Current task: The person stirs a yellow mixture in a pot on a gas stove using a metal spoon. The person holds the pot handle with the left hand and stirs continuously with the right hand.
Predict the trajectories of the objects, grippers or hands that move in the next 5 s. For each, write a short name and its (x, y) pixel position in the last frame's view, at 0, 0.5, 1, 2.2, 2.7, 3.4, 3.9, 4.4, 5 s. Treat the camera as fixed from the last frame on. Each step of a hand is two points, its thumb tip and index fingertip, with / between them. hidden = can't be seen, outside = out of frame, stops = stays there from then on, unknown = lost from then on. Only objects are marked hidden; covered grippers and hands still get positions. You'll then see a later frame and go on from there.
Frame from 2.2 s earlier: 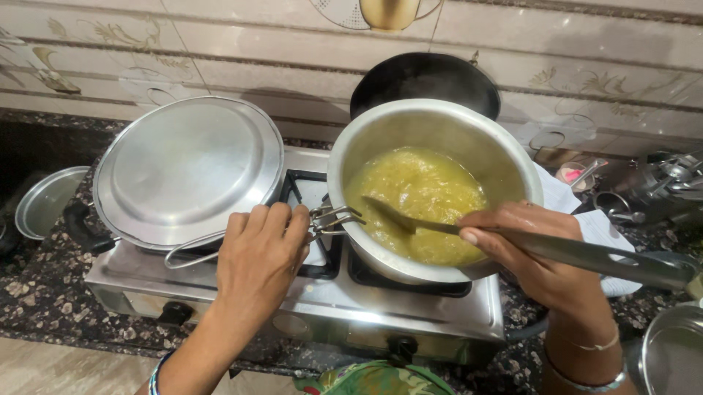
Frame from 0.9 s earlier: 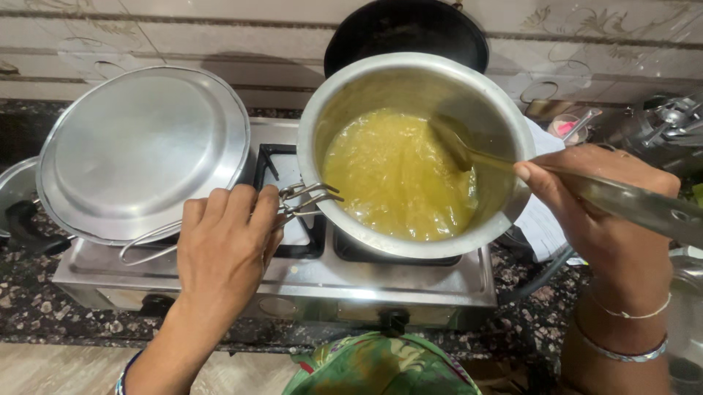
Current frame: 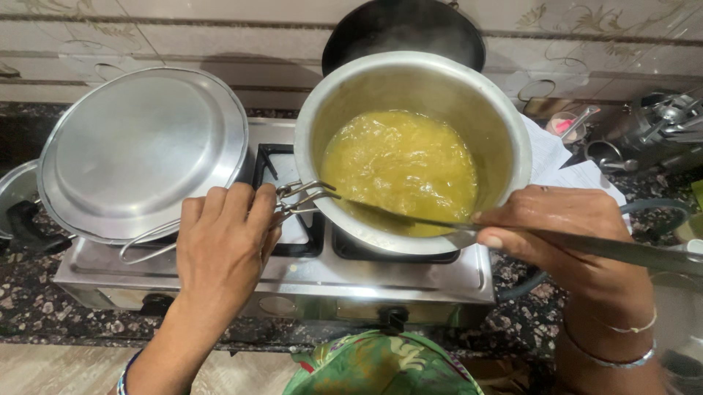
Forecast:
long metal spoon: (514, 233) (477, 204) (493, 159) (511, 205) (553, 206) (500, 166) (525, 174) (546, 209) (488, 261)
right hand: (484, 238)/(481, 225) (443, 206)/(442, 196) (463, 151)/(468, 149) (483, 208)/(473, 204) (530, 224)/(518, 207) (473, 174)/(477, 156) (491, 173)/(495, 161) (511, 208)/(512, 198) (466, 263)/(459, 247)

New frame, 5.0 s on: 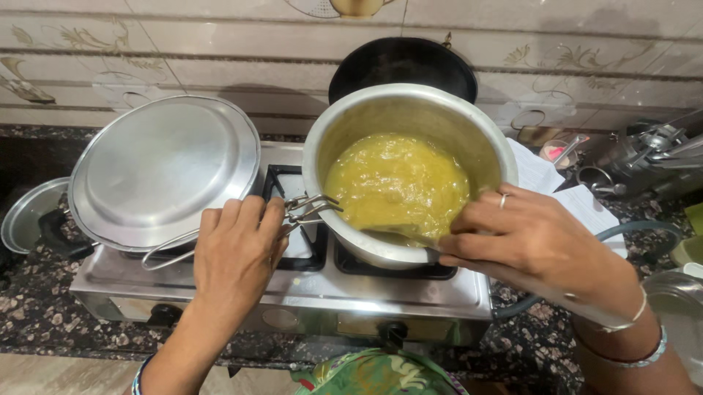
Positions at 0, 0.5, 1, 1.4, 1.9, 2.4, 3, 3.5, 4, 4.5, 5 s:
long metal spoon: (478, 264) (445, 198) (455, 184) (509, 224) (537, 227) (474, 193) (488, 176) (536, 205) (488, 233) (447, 174) (452, 171)
right hand: (458, 266)/(452, 252) (429, 199)/(424, 187) (428, 194)/(427, 183) (477, 239)/(467, 228) (516, 243)/(499, 235) (455, 201)/(448, 193) (461, 185)/(466, 172) (508, 225)/(498, 208) (459, 247)/(450, 233) (427, 184)/(427, 172) (425, 181)/(426, 173)

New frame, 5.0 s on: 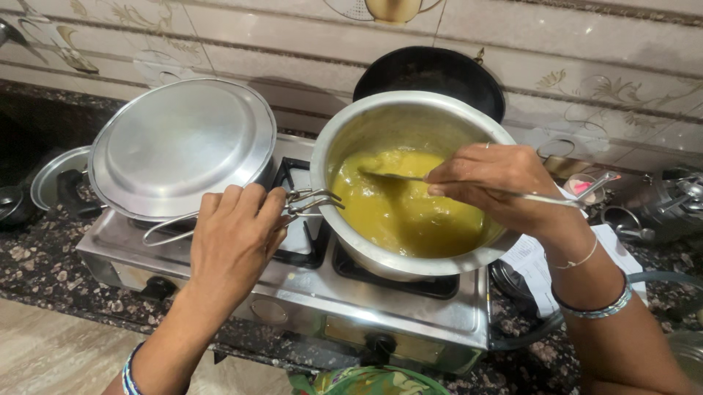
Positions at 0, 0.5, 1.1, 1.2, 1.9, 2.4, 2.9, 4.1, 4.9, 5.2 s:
long metal spoon: (461, 185) (482, 231) (535, 241) (532, 239) (491, 190) (538, 218) (505, 233) (487, 205) (441, 213) (444, 179)
right hand: (432, 192)/(434, 184) (446, 239)/(442, 229) (508, 264)/(493, 249) (506, 250)/(489, 239) (462, 190)/(470, 179) (503, 217)/(507, 224) (482, 244)/(475, 249) (467, 201)/(474, 200) (411, 223)/(413, 212) (422, 184)/(428, 176)

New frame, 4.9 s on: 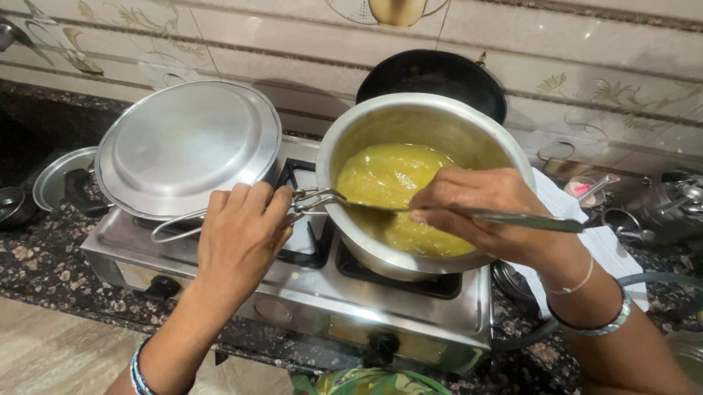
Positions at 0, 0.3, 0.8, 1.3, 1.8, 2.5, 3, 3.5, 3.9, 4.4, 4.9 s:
long metal spoon: (446, 211) (448, 178) (498, 201) (489, 240) (455, 202) (480, 233) (470, 248) (458, 185) (464, 180) (479, 215) (512, 241)
right hand: (416, 220)/(418, 210) (426, 183)/(432, 175) (475, 205)/(487, 202) (458, 256)/(459, 243) (435, 211)/(430, 197) (446, 236)/(453, 229) (436, 256)/(438, 251) (432, 191)/(433, 180) (442, 187)/(446, 173) (447, 222)/(446, 211) (483, 255)/(479, 246)

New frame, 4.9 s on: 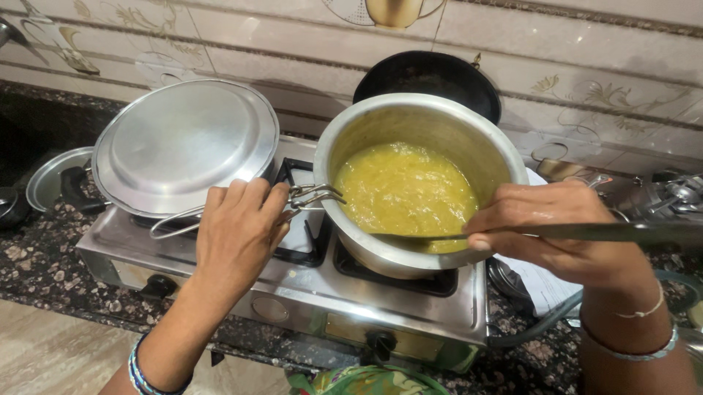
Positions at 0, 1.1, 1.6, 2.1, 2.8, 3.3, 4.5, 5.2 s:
long metal spoon: (509, 233) (509, 192) (519, 221) (464, 181) (479, 183) (514, 218) (477, 187) (526, 224)
right hand: (480, 247)/(476, 239) (480, 195)/(483, 190) (492, 235)/(489, 230) (437, 186)/(435, 185) (450, 185)/(454, 183) (491, 232)/(482, 226) (450, 194)/(450, 180) (507, 236)/(501, 239)

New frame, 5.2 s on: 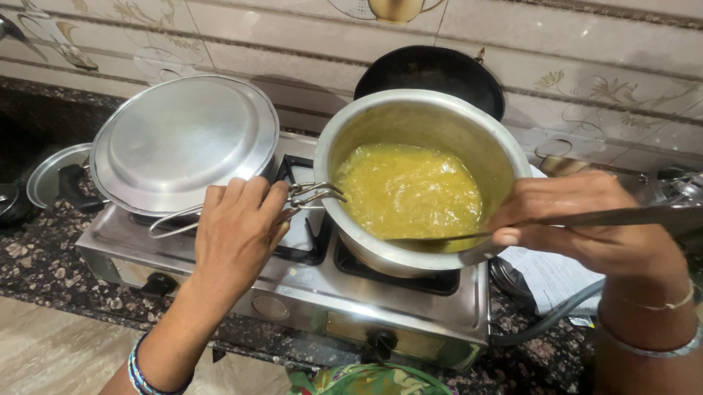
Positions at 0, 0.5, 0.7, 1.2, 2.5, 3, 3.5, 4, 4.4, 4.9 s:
long metal spoon: (529, 226) (542, 188) (538, 168) (515, 140) (518, 139) (528, 155) (478, 194) (456, 171) (452, 157) (456, 185)
left hand: (288, 222)/(286, 188) (287, 220)/(285, 188) (288, 219)/(286, 188) (286, 221)/(285, 188) (288, 220)/(287, 188) (287, 221)/(284, 186) (287, 220)/(284, 186) (287, 219)/(285, 177) (282, 213)/(286, 167) (268, 208)/(286, 164)
right hand: (509, 239)/(504, 241) (521, 195)/(522, 189) (519, 167)/(517, 169) (494, 138)/(489, 140) (495, 134)/(496, 136) (506, 156)/(501, 159) (449, 213)/(449, 204) (435, 185)/(429, 174) (434, 162)/(435, 154) (424, 192)/(423, 196)

